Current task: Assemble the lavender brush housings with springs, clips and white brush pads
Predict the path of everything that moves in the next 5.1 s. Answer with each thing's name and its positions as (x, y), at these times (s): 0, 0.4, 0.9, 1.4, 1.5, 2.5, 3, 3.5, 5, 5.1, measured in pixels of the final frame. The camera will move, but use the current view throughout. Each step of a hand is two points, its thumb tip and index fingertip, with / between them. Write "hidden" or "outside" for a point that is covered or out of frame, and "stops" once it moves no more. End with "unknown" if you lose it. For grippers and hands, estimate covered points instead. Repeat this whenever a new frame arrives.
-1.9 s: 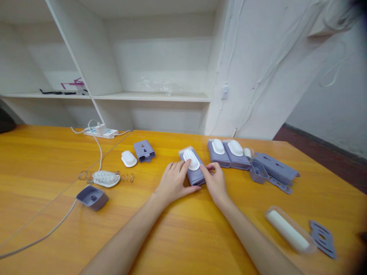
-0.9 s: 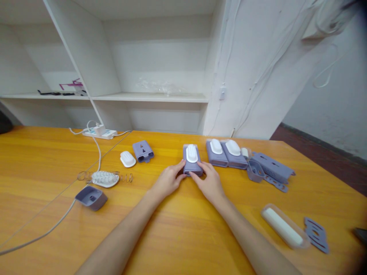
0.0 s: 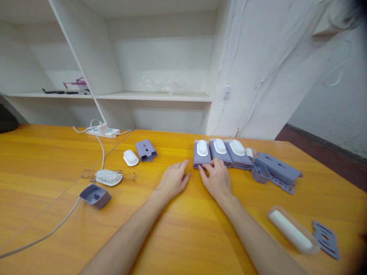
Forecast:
lavender housing with keyhole slots: (146, 150) (146, 150) (147, 148) (173, 152) (181, 152) stops
white bristle brush pad: (109, 177) (109, 177) (109, 177) (109, 177) (109, 177) (123, 183) (172, 179) (174, 170) (146, 164) (146, 164)
long metal coil spring: (125, 176) (125, 176) (125, 176) (125, 176) (125, 176) (135, 181) (183, 180) hidden (200, 176) (200, 176)
thin metal coil spring: (89, 174) (89, 174) (89, 174) (89, 174) (89, 174) (106, 176) (158, 171) (164, 165) (143, 152) (143, 152)
left hand: (188, 174)/(189, 161) (185, 170)/(184, 158) (167, 161)/(160, 153) (187, 173)/(189, 161) (188, 175)/(191, 161) (157, 168)/(159, 170) (211, 195)/(209, 194) (208, 190)/(208, 173) (183, 170)/(183, 159) (183, 170)/(183, 159)

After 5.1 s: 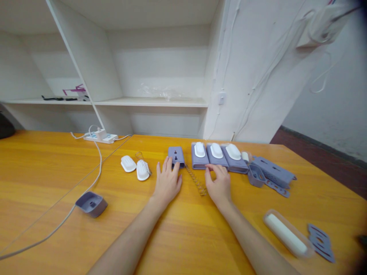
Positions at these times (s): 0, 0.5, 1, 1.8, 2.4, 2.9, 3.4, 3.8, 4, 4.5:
lavender housing with keyhole slots: (176, 156) (176, 156) (176, 156) (176, 156) (175, 156) (178, 158) (173, 168) (177, 177) stops
white foam roller: (286, 235) (286, 235) (286, 235) (286, 235) (266, 219) (210, 179) (214, 183) (220, 183) (221, 183) (226, 181)
clear plastic cover: (289, 234) (289, 234) (289, 234) (289, 234) (270, 221) (215, 182) (215, 183) (219, 182) (221, 183) (225, 177)
right hand: (209, 170)/(205, 167) (237, 159)/(239, 153) (246, 165)/(250, 165) (250, 166)/(250, 164) (277, 223)/(256, 203) (218, 184)/(215, 182) (213, 187)/(208, 174) (218, 184)/(215, 175) (219, 184)/(217, 176) (220, 179)/(228, 172)

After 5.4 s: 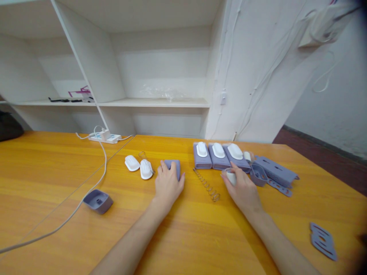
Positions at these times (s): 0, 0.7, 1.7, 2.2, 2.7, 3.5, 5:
lavender housing with keyhole slots: (171, 169) (181, 170) (192, 169) (195, 175) (197, 178) stops
white foam roller: (231, 177) (231, 177) (221, 179) (216, 180) (217, 180) (213, 181) (212, 182)
clear plastic cover: (229, 174) (230, 176) (240, 177) stops
left hand: (183, 173)/(174, 167) (187, 177)/(181, 166) (187, 181)/(193, 161) (190, 183)/(204, 169) (195, 190)/(205, 171) (204, 194)/(205, 167) (207, 196)/(200, 170)
right hand: (224, 175)/(229, 168) (225, 176)/(227, 170) (205, 196)/(198, 187) (218, 179)/(217, 169) (218, 177)/(219, 169) (211, 182)/(211, 171) (213, 184)/(208, 167)

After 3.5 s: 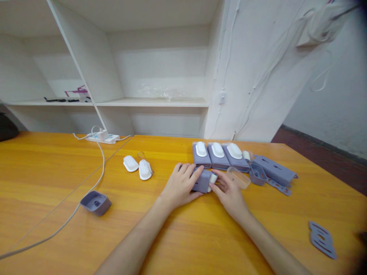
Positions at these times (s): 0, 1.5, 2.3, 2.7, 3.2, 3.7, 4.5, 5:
lavender housing with keyhole slots: (198, 179) (197, 181) (197, 178) (198, 179) (190, 171) (192, 174) (193, 175) (191, 173)
long metal coil spring: hidden hidden hidden hidden (216, 177) (230, 182) stops
white foam roller: (212, 181) (212, 182) (212, 182) (213, 183) (201, 170) (204, 173) (205, 174) (203, 171)
clear plastic cover: (239, 178) (239, 178) (239, 178) (239, 178) (239, 178) (235, 173) (236, 169) (218, 187)
left hand: (204, 194)/(204, 167) (207, 196)/(200, 170) (203, 190)/(201, 170) (205, 192)/(201, 172) (198, 181)/(191, 161) (199, 185)/(194, 163) (201, 186)/(196, 164) (198, 185)/(191, 161)
right hand: (211, 182)/(211, 171) (212, 184)/(207, 167) (216, 175)/(207, 167) (212, 176)/(206, 168) (238, 175)/(227, 179) (235, 177)/(240, 166) (235, 175)/(236, 168) (216, 190)/(222, 175)

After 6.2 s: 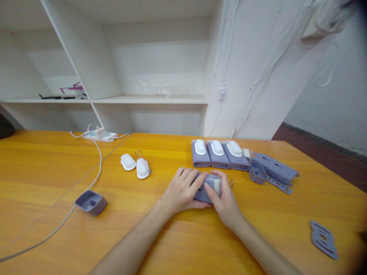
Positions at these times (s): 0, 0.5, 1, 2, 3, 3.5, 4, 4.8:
lavender housing with keyhole slots: (202, 189) (199, 172) (201, 175) (201, 174) (204, 171) (203, 172) (200, 172) (197, 175)
white bristle brush pad: (143, 168) (143, 168) (143, 168) (143, 168) (182, 167) (186, 173) stops
white foam roller: (217, 186) (210, 192) (204, 192) (193, 193) (208, 190) (206, 193) hidden hidden
clear plastic cover: (215, 186) (212, 191) (206, 192) (195, 194) (210, 192) (212, 190) (212, 190) (208, 193)
left hand: (210, 206)/(207, 174) (197, 176)/(181, 156) (195, 183)/(191, 160) (181, 179)/(191, 167) (178, 163)/(173, 155) (182, 163)/(186, 161) (187, 165)/(185, 161) (187, 167)/(184, 165)
right hand: (207, 185)/(211, 173) (205, 185)/(211, 175) (197, 193)/(201, 178) (200, 191)/(202, 176) (215, 179)/(215, 169) (209, 184)/(213, 169) (204, 190)/(206, 171) (200, 197)/(204, 172)

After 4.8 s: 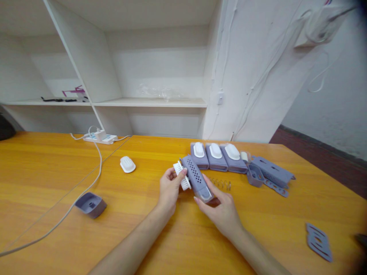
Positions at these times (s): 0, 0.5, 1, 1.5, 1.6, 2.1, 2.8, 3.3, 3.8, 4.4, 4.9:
lavender housing with keyhole slots: (196, 177) (194, 177) (200, 173) (197, 175) (196, 175) (197, 177) (196, 175) (196, 176) (197, 176) (201, 183) (203, 183)
white bristle brush pad: (182, 176) (181, 173) (186, 170) (183, 172) (184, 172) (183, 173) (183, 170) (181, 173) (184, 177) (188, 179) (189, 179)
clear plastic cover: (205, 195) (201, 195) (207, 191) (204, 192) (204, 192) (204, 194) (202, 192) (203, 193) (208, 191) (209, 203) (211, 204)
left hand: (185, 170)/(182, 168) (183, 168)/(184, 168) (189, 171)/(189, 173) (188, 168)/(185, 162) (188, 168)/(185, 163) (189, 169)/(185, 165) (188, 169)/(183, 163) (188, 167)/(182, 162) (185, 168)/(185, 168) stops
right hand: (198, 199)/(202, 175) (195, 201)/(200, 175) (198, 196)/(204, 172) (198, 199)/(202, 173) (198, 199)/(202, 173) (199, 198)/(202, 173) (199, 195)/(202, 173) (197, 196)/(201, 174) (201, 195)/(202, 173) (211, 186)/(203, 172) (212, 185)/(200, 179)

